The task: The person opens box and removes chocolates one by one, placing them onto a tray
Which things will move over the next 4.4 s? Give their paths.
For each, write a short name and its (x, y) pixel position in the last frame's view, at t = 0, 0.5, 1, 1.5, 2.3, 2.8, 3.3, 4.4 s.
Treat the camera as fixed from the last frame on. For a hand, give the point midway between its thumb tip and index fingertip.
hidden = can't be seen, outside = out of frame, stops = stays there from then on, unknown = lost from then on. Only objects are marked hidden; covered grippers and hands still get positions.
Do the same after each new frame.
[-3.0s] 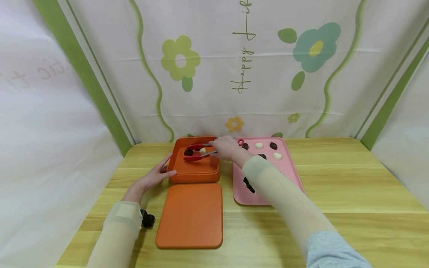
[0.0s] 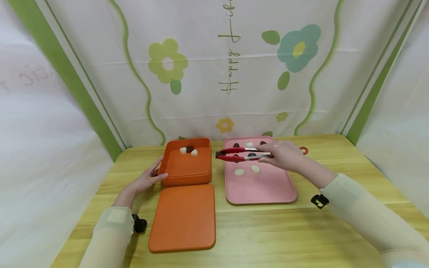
red and steel tongs: (251, 154) (270, 159) (287, 160) (302, 160) (306, 168) (306, 168) (306, 166) (274, 154)
dark rectangular chocolate: (220, 154) (236, 157) (251, 157) (265, 158) (270, 167) stops
right hand: (258, 156) (277, 163) (295, 164) (310, 163) (314, 170) (313, 171) (314, 169) (280, 157)

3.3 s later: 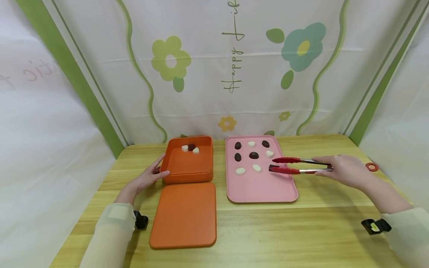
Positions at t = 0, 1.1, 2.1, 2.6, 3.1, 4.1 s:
red and steel tongs: (308, 166) (277, 154) (239, 148) (226, 146) (220, 145) (211, 148)
right hand: (316, 169) (283, 157) (241, 148) (229, 149) (223, 147) (215, 151)

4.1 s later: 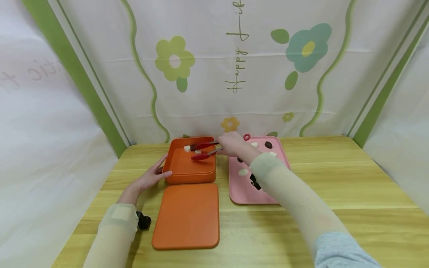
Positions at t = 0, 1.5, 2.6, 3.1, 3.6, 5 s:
red and steel tongs: (214, 148) (214, 151) (240, 145) (258, 154) (274, 163) (278, 187)
white triangular chocolate: (198, 152) (195, 156) (212, 145) (227, 153) (240, 160) (246, 187)
right hand: (218, 152) (217, 156) (244, 147) (265, 157) (281, 167) (285, 190)

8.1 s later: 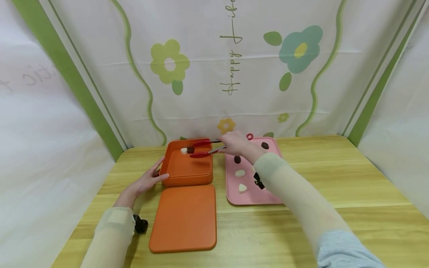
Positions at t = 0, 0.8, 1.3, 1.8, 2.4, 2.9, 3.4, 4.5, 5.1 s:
red and steel tongs: (215, 147) (209, 146) (208, 149) (207, 150) (209, 149) (213, 147) (227, 147) (273, 165) (295, 175)
brown square chocolate: (190, 150) (190, 150) (190, 152) (189, 154) (188, 152) (186, 150) (196, 148) (236, 160) (257, 169)
right hand: (219, 148) (213, 150) (212, 152) (212, 154) (212, 154) (215, 149) (231, 148) (281, 169) (304, 180)

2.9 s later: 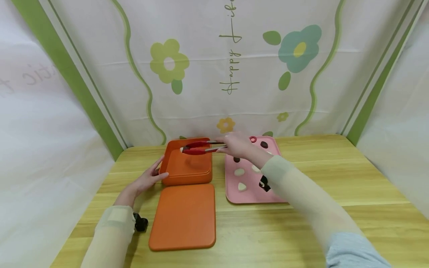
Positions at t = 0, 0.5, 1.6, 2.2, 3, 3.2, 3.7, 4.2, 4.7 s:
red and steel tongs: (212, 147) (226, 146) (272, 164) (294, 174) (297, 184) (296, 185) (297, 185) (286, 173) (266, 161)
brown square chocolate: (186, 149) (196, 147) (235, 160) (256, 168) (259, 181) (259, 183) stops
right hand: (214, 148) (230, 148) (280, 168) (303, 179) (304, 187) (304, 189) (304, 188) (292, 177) (272, 163)

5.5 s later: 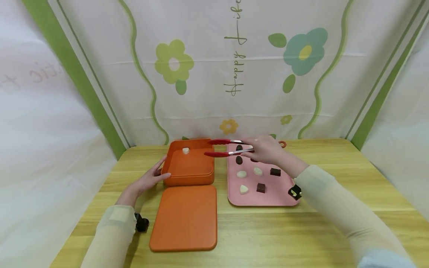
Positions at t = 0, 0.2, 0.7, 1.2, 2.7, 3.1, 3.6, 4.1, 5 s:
red and steel tongs: (236, 147) (228, 147) (218, 147) (211, 148) (204, 150) (204, 150) (207, 148) (219, 146) (259, 153)
white heart-shaped chocolate: (186, 150) (186, 150) (186, 150) (186, 150) (186, 150) (182, 152) (183, 150) (192, 147) (224, 152)
right hand: (241, 149) (232, 149) (221, 148) (213, 149) (206, 153) (205, 153) (208, 150) (221, 148) (266, 157)

